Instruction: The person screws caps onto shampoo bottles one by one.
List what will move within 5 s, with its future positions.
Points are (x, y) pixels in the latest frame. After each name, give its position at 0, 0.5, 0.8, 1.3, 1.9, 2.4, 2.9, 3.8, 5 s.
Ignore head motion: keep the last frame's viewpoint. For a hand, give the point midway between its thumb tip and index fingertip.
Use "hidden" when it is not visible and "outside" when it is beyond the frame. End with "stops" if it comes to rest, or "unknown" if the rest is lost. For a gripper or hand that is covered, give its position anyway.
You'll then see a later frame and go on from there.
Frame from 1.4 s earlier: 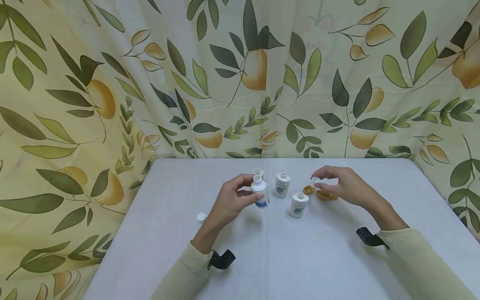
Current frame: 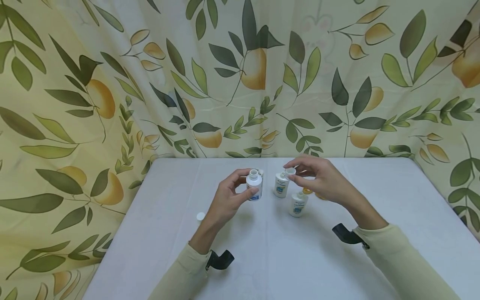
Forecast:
small round white bottle with blue label: (254, 186) (256, 188) (259, 188) (261, 188) (264, 190) (264, 190) (264, 190) (266, 191) (262, 190)
white screw cap: (290, 173) (279, 171) (275, 170) (273, 171) (269, 171) (268, 173) (267, 172) (269, 174) (263, 173)
left hand: (265, 181) (267, 181) (269, 181) (271, 183) (274, 184) (275, 184) (274, 183) (276, 184) (272, 183)
right hand: (296, 174) (286, 172) (282, 171) (280, 172) (279, 170) (277, 174) (278, 172) (271, 177) (277, 174)

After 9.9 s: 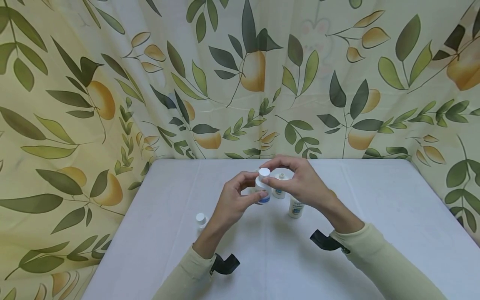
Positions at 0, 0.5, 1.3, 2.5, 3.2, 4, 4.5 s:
small round white bottle with blue label: (263, 190) (262, 190) (259, 189) (252, 199) (242, 204) (230, 210) (224, 212)
white screw cap: (264, 174) (265, 174) (262, 178) (253, 189) (243, 195) (230, 200) (223, 203)
left hand: (273, 185) (274, 185) (270, 186) (264, 196) (254, 201) (242, 206) (235, 209)
right hand: (271, 176) (272, 176) (268, 179) (259, 191) (250, 197) (238, 201) (231, 204)

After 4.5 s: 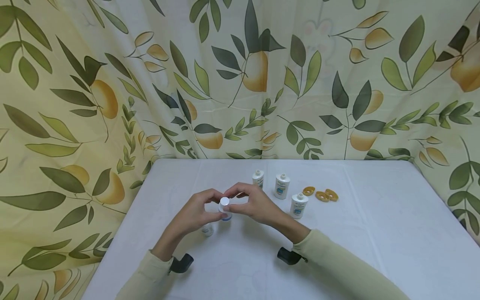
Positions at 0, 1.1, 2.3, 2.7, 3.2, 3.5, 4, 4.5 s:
small round white bottle with blue label: (225, 212) (221, 222) stops
white screw cap: (224, 203) (218, 213) (217, 217) stops
left hand: (237, 209) (230, 217) (228, 223) (228, 221) (233, 213) (236, 206) (242, 197) (250, 193)
right hand: (232, 203) (226, 212) (224, 218) (226, 216) (236, 208) (243, 204) (257, 197) (272, 191)

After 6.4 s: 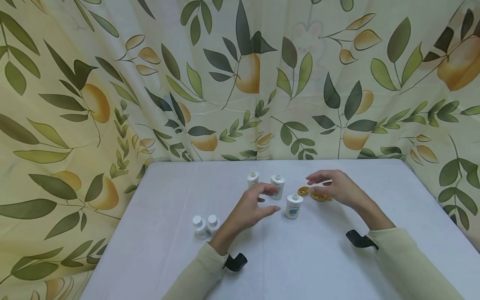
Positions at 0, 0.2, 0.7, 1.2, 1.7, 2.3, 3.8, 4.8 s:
flat white shampoo bottle: (293, 207) (293, 207) (293, 207) (293, 206) (293, 206) (293, 206) (275, 195) (259, 189)
orange oval cap: (318, 197) (318, 197) (318, 197) (317, 195) (317, 195) (317, 195) (313, 187) (302, 178)
left hand: (287, 199) (289, 199) (296, 201) (301, 204) (303, 206) (303, 207) (286, 198) (269, 190)
right hand: (316, 184) (317, 187) (319, 191) (323, 193) (323, 195) (324, 193) (319, 188) (309, 179)

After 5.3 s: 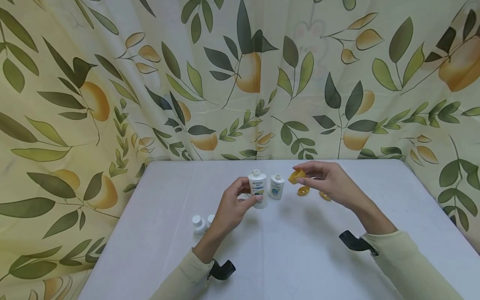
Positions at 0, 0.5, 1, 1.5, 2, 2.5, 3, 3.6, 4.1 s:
flat white shampoo bottle: (258, 188) (262, 190) (268, 191) (266, 190) (264, 190) stops
orange oval cap: (296, 176) (290, 170) (277, 169) (270, 172) stops
right hand: (304, 177) (294, 169) (284, 170) (278, 173) stops

